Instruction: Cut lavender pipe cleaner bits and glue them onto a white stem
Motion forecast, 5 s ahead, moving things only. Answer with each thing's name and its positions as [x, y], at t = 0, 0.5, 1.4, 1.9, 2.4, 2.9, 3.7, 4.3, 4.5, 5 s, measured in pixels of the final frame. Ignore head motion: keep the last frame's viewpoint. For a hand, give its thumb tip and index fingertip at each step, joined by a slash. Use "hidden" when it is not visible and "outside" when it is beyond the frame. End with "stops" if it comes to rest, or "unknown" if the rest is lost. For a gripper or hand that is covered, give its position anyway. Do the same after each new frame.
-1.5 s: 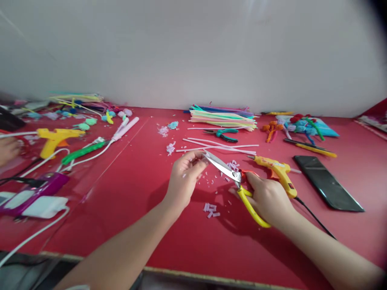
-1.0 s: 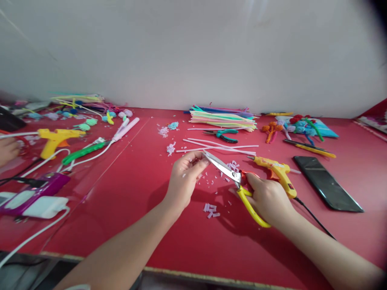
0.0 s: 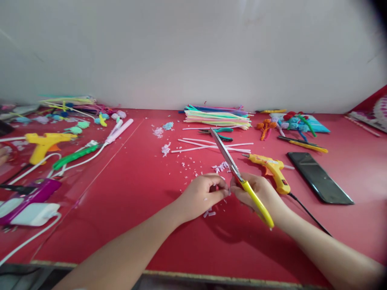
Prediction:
yellow-handled scissors: [241, 178] [235, 180] [233, 179] [234, 178] [242, 178] [237, 180] [232, 179] [232, 179] [234, 180] [243, 177]
small lavender pipe cleaner piece: [229, 189] [209, 164] [199, 154] [200, 152] [228, 188] [221, 177] [197, 155] [198, 155] [204, 157] [230, 187]
left hand: [230, 193]/[229, 197] [212, 168]/[207, 170] [202, 161]/[202, 161] [203, 161]/[202, 161] [229, 189]/[231, 194] [222, 179]/[220, 182] [201, 162]/[202, 164] [201, 161]/[201, 161] [205, 162]/[205, 162] [230, 190]/[232, 196]
right hand: [234, 193]/[237, 194] [229, 188]/[243, 191] [231, 186]/[245, 187] [232, 184]/[245, 189] [232, 191]/[237, 192] [230, 191]/[242, 193] [232, 186]/[245, 187] [232, 186]/[245, 187] [231, 185]/[245, 190] [233, 191]/[236, 191]

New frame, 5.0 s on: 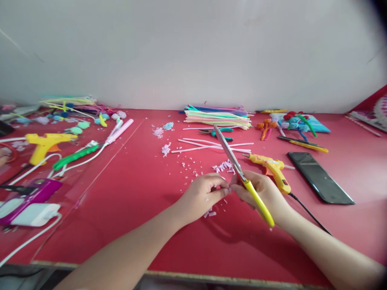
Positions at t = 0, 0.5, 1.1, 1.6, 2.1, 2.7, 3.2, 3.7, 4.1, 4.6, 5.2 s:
yellow-handled scissors: [243, 177] [236, 180] [232, 179] [232, 180] [233, 180] [239, 177] [239, 181] [232, 181] stops
small lavender pipe cleaner piece: [230, 188] [218, 171] [198, 155] [197, 155] [198, 156] [220, 172] [229, 190] [201, 157] [198, 155] stops
left hand: [230, 190]/[232, 196] [220, 175]/[219, 178] [200, 162]/[200, 164] [200, 162]/[201, 161] [201, 161]/[202, 161] [220, 176]/[220, 180] [228, 193]/[230, 195] [205, 163]/[204, 165] [202, 162]/[202, 162] stops
right hand: [233, 191]/[236, 191] [230, 189]/[246, 191] [231, 187]/[243, 187] [232, 186]/[243, 187] [231, 186]/[244, 188] [229, 185]/[239, 191] [233, 193]/[238, 195] [229, 189]/[242, 187] [232, 186]/[244, 186] [233, 186]/[244, 185] [231, 186]/[245, 189]

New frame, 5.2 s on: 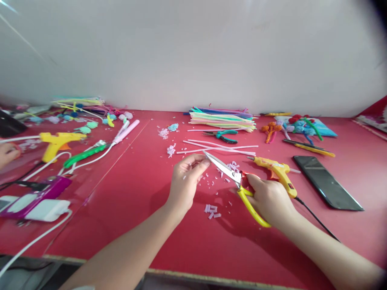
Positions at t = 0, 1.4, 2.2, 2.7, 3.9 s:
yellow-handled scissors: [238, 181] [243, 153] [267, 174] [262, 173] [214, 137]
left hand: [208, 162]/[208, 162] [201, 161]/[200, 155] [238, 203]/[233, 159] [220, 182]/[214, 151] [179, 133]/[190, 134]
right hand: [237, 187]/[250, 191] [238, 160]/[246, 166] [258, 180]/[269, 189] [254, 182]/[267, 189] [193, 147]/[193, 152]

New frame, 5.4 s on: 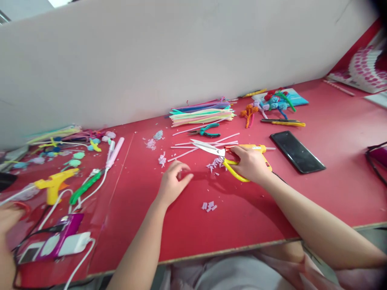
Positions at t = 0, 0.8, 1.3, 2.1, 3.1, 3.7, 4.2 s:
yellow-handled scissors: [223, 157] [221, 158] [221, 159] [219, 167] [218, 167] [214, 174] [214, 174]
small lavender pipe cleaner piece: hidden hidden hidden [211, 174] [196, 163] [183, 162] [181, 161]
left hand: [190, 174]/[189, 171] [192, 183]/[196, 170] [198, 194]/[200, 198] [210, 176]/[209, 178] [197, 165]/[198, 168] [185, 165]/[187, 168] [184, 165]/[185, 168]
right hand: [229, 161]/[231, 157] [226, 163]/[229, 159] [225, 163]/[227, 158] [217, 177]/[220, 180] [218, 173]/[229, 171] [215, 179]/[224, 176] [215, 179]/[224, 177]

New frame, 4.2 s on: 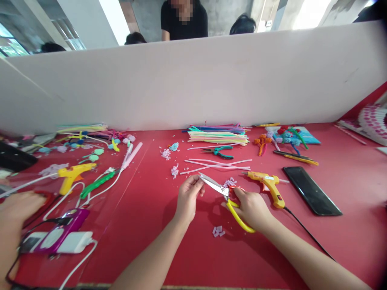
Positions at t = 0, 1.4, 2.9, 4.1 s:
yellow-handled scissors: [227, 196] [233, 186] [224, 197] [225, 195]
small lavender pipe cleaner piece: [200, 176] [226, 198] [199, 178] [199, 176]
left hand: [203, 181]/[202, 183] [227, 202]/[225, 206] [201, 181]/[200, 179] [202, 181]/[200, 179]

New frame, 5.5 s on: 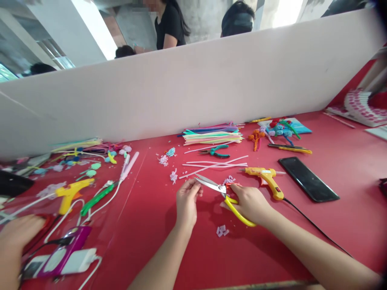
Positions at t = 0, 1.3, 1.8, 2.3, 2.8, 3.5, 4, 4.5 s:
yellow-handled scissors: [224, 193] [225, 194] [232, 186] [227, 192] [224, 194] [224, 195] [224, 195] [227, 189]
small lavender pipe cleaner piece: [197, 180] [197, 180] [225, 196] [218, 191] [196, 179] [195, 179] [195, 179] [207, 185]
left hand: [200, 184]/[199, 182] [199, 183]/[199, 182] [226, 200]/[226, 205] [219, 194]/[218, 197] [199, 183]/[199, 182] [199, 184]/[198, 182] [199, 183]/[198, 182] [208, 187]/[207, 189]

